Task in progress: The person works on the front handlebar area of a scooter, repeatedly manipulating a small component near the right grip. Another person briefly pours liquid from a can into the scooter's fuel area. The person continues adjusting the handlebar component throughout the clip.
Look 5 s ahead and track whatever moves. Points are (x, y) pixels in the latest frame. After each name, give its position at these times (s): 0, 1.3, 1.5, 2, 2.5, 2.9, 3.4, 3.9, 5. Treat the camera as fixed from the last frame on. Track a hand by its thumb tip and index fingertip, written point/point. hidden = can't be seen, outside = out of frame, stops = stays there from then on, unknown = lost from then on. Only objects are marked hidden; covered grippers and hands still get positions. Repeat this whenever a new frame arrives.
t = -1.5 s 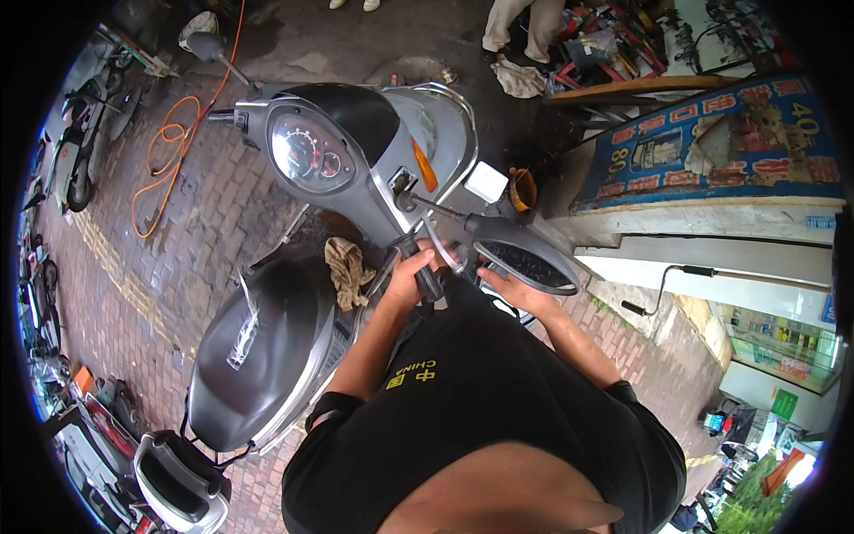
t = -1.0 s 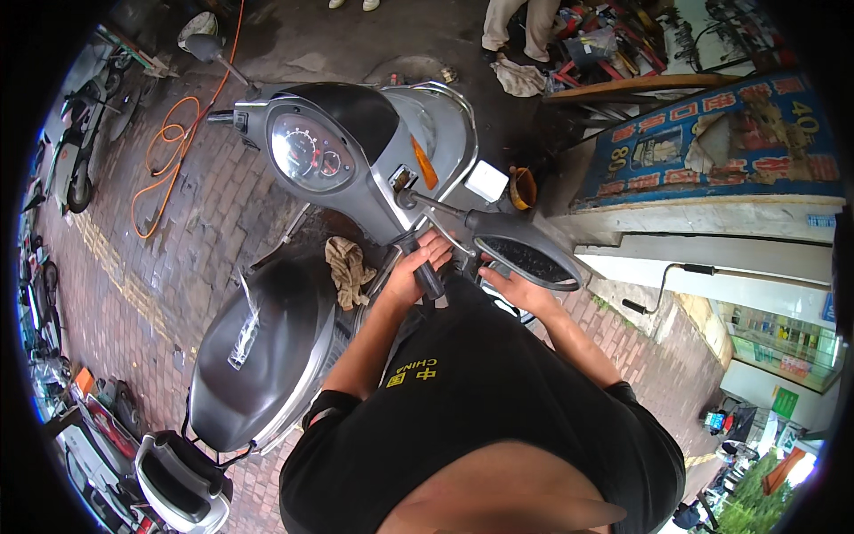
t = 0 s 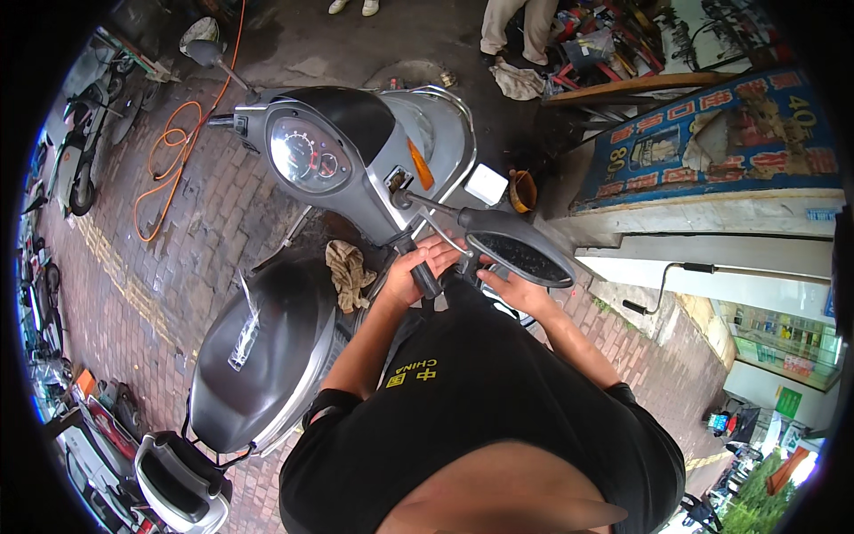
silver brake lever: (446, 238) (441, 242) (446, 235) (445, 238) (434, 245) (438, 242) (436, 243) (429, 245) (430, 246)

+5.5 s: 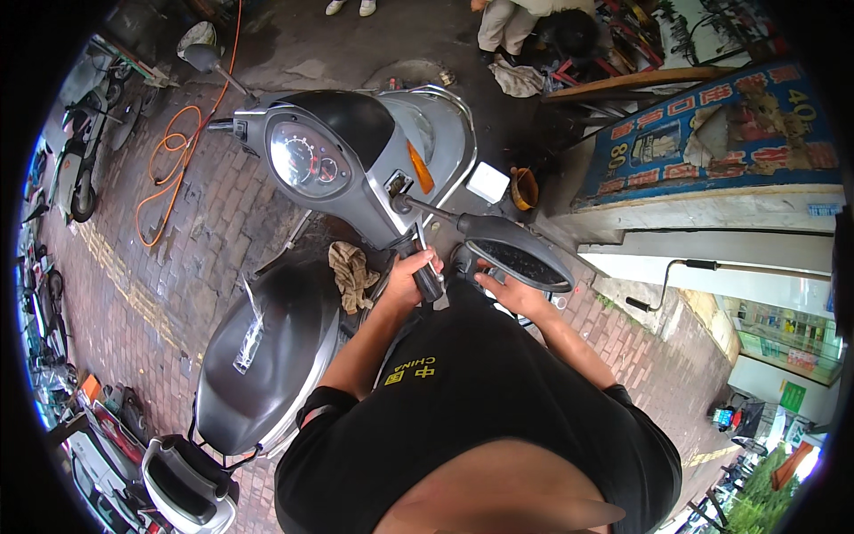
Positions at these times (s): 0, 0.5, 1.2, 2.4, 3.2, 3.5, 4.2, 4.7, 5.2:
silver brake lever: (424, 248) (445, 237) (446, 240) (438, 244) (443, 240) (433, 248) (446, 239) stops
left hand: (422, 255)/(430, 248) (421, 255)/(451, 233) (425, 254)/(439, 231) (425, 252)/(441, 237) (424, 253)/(448, 233) (419, 253)/(436, 242) (423, 252)/(449, 235) stops

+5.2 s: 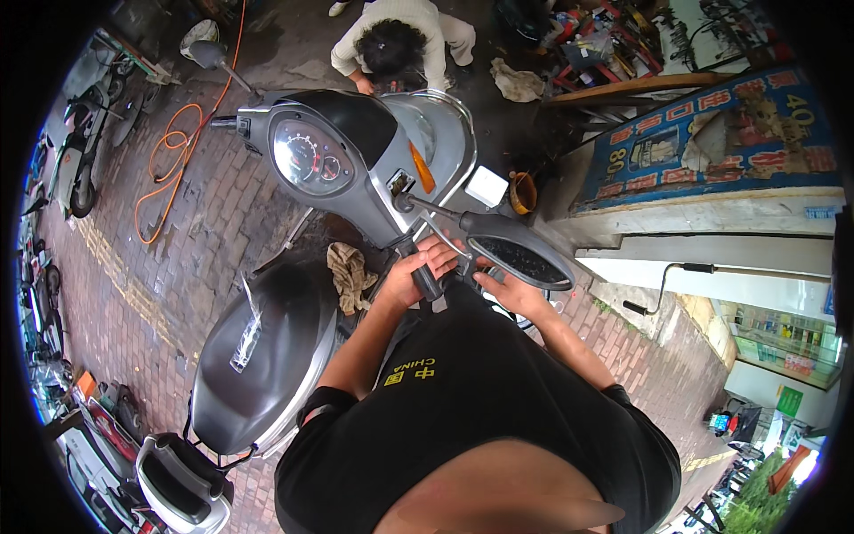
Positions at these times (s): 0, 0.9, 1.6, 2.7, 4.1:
silver brake lever: (444, 239) (430, 250) (426, 248) (446, 239) (446, 239)
left hand: (422, 253)/(448, 233) (422, 253)/(430, 246) (425, 252)/(431, 248) (433, 251)/(428, 225) (426, 240)/(429, 239)
right hand: (478, 278)/(481, 256) (479, 282)/(482, 266) (479, 281)/(484, 265) (479, 279)/(483, 265) (459, 267)/(463, 245)

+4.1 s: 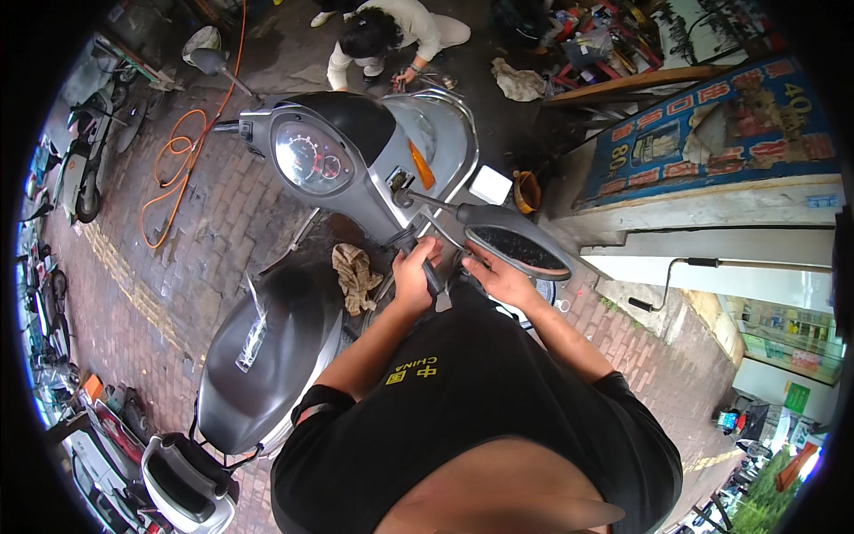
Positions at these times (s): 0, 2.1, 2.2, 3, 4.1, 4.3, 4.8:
silver brake lever: (447, 238) (447, 238) (447, 238) (428, 246) (443, 235) (443, 235) (427, 244)
right hand: (459, 264)/(463, 243) (477, 260)/(473, 245) (475, 262)/(472, 248) (454, 275)/(450, 263) (479, 249)/(473, 236) (465, 264)/(462, 251) (457, 271)/(450, 256)

